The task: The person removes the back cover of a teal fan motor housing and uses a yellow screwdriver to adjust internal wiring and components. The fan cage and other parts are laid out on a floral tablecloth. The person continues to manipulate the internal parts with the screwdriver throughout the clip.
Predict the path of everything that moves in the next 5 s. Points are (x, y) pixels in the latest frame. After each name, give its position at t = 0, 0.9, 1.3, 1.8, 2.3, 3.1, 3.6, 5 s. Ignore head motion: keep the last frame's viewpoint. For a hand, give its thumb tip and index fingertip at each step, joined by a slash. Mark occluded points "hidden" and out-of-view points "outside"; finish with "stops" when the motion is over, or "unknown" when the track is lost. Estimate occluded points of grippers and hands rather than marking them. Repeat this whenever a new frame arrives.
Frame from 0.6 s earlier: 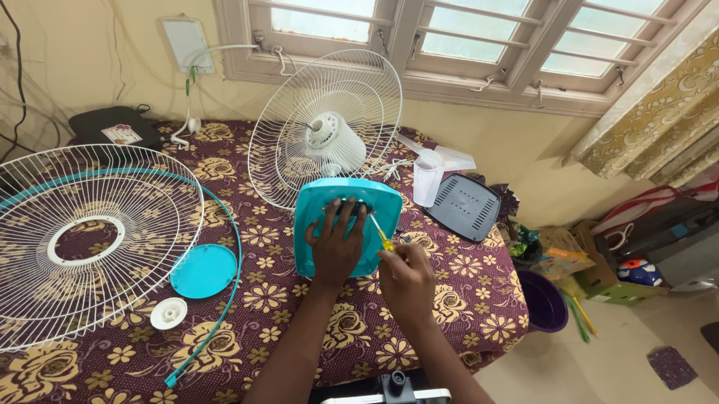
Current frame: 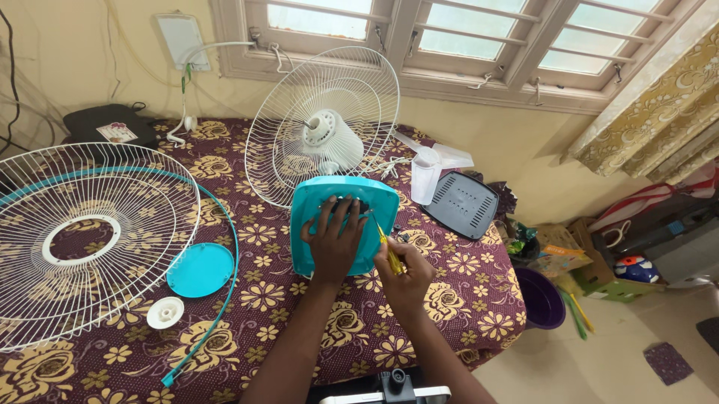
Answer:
right hand: (382, 245)/(387, 241) (372, 241)/(379, 242) (373, 243)/(379, 243) (372, 244)/(376, 240) (370, 246)/(373, 237) (372, 250)/(373, 236) (376, 253)/(372, 240) (374, 246)/(379, 243)

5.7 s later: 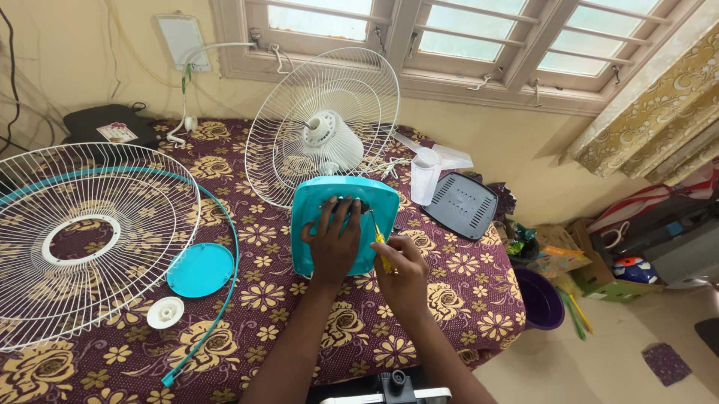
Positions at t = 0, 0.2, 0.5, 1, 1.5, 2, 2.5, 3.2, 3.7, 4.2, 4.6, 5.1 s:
right hand: (373, 253)/(373, 242) (381, 256)/(373, 247) (386, 261)/(377, 256) (386, 248)/(391, 246) (393, 244)/(394, 255) (382, 246)/(386, 242) (376, 246)/(381, 233) (376, 246)/(380, 243) (385, 242)/(388, 236) (379, 244)/(386, 241) (376, 246)/(381, 238) (378, 245)/(385, 232)

